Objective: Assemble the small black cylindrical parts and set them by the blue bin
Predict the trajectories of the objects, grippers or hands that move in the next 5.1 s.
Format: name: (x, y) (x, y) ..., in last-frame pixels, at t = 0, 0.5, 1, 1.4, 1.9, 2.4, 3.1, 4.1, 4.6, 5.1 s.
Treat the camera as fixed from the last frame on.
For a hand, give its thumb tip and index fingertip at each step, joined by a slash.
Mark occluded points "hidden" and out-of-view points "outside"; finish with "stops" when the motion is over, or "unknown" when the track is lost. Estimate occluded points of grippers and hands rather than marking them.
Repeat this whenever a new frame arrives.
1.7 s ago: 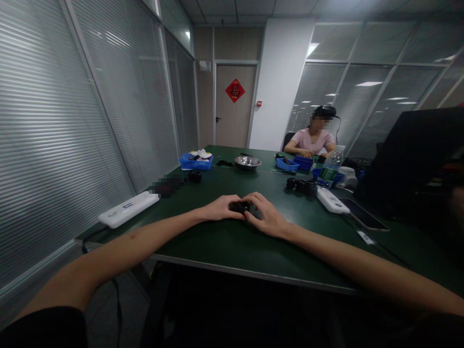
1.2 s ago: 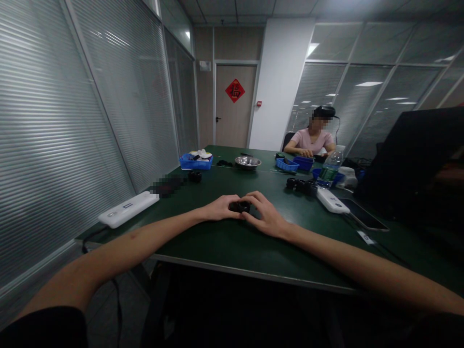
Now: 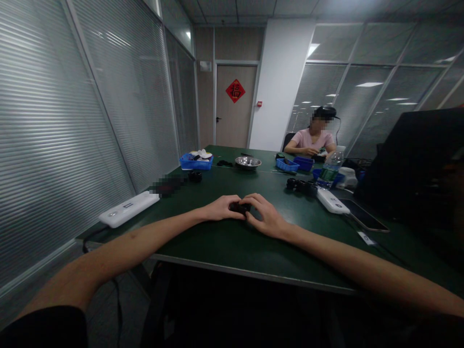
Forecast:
right hand: (247, 214)/(240, 205) (247, 215)/(241, 204) (246, 214)/(240, 205) (247, 214)/(241, 206) (245, 215)/(241, 205) (244, 215)/(243, 201) (248, 213)/(244, 202) (247, 214)/(243, 200) (244, 214)/(244, 198) (245, 213)/(244, 195)

